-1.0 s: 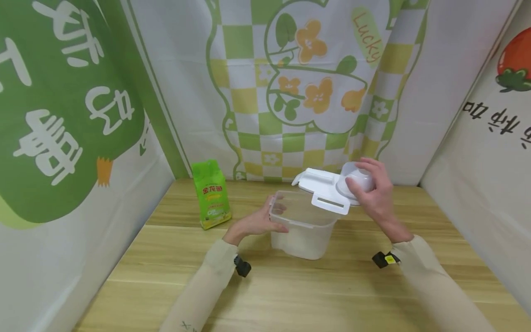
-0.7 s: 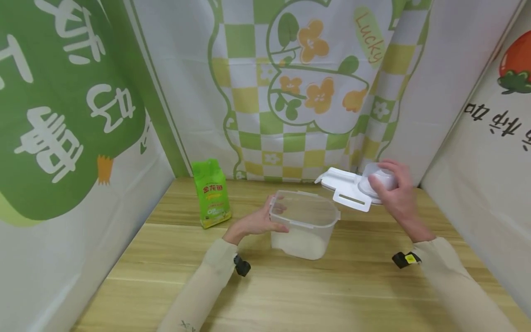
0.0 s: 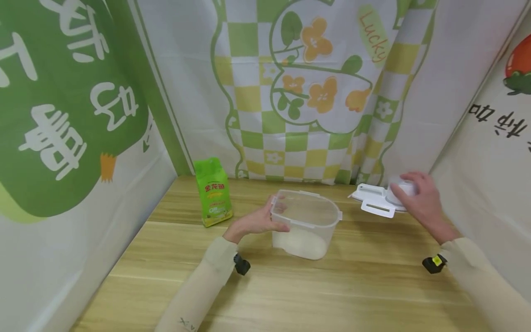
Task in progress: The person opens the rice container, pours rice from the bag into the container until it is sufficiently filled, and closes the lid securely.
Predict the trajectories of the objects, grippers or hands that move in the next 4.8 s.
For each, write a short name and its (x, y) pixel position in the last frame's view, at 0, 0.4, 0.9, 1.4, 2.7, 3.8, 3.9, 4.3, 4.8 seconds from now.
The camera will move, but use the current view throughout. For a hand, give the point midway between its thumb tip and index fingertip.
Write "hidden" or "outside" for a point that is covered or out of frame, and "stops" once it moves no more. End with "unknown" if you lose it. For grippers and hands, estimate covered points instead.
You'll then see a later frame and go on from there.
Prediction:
white container lid with measuring cup: (386, 196) (393, 200) (398, 205) (397, 208) (392, 213) (400, 215) stops
left hand: (280, 210) (280, 210) (279, 210) (278, 210) (274, 210) (253, 209) (247, 209) (232, 209) (213, 207)
right hand: (386, 182) (393, 185) (398, 191) (398, 195) (390, 200) (327, 219) (323, 221) (318, 220) (313, 219)

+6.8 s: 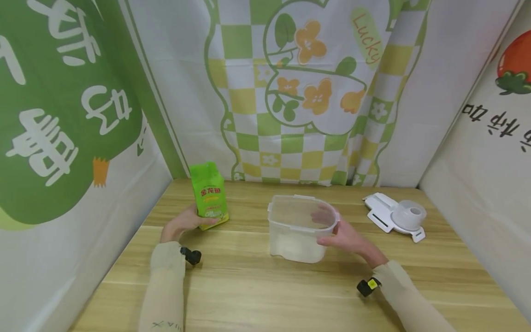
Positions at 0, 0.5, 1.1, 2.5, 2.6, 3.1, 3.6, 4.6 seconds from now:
green rice bag: (210, 196) (210, 195) (209, 191) (226, 169) (231, 169) (235, 166) (246, 166) (265, 178)
left hand: (211, 212) (210, 213) (210, 208) (231, 181) (235, 181) (234, 174) (237, 175) (244, 178)

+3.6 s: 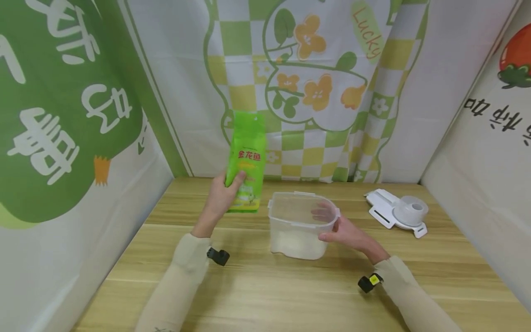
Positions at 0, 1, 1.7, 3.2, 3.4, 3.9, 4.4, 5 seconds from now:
green rice bag: (246, 163) (265, 175) (273, 183) (276, 190) (276, 191) (278, 190) stops
left hand: (238, 172) (245, 175) (254, 182) (264, 185) stops

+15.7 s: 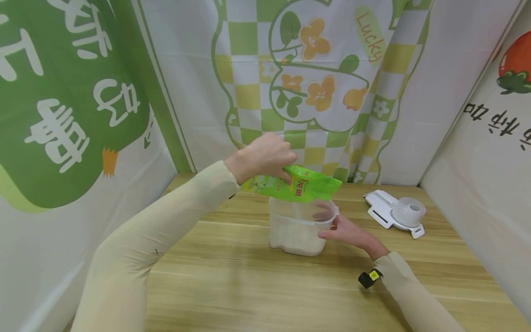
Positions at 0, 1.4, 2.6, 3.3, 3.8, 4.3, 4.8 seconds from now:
left hand: (275, 177) (279, 176) (283, 173) (288, 167) (275, 165) (277, 160) (265, 162)

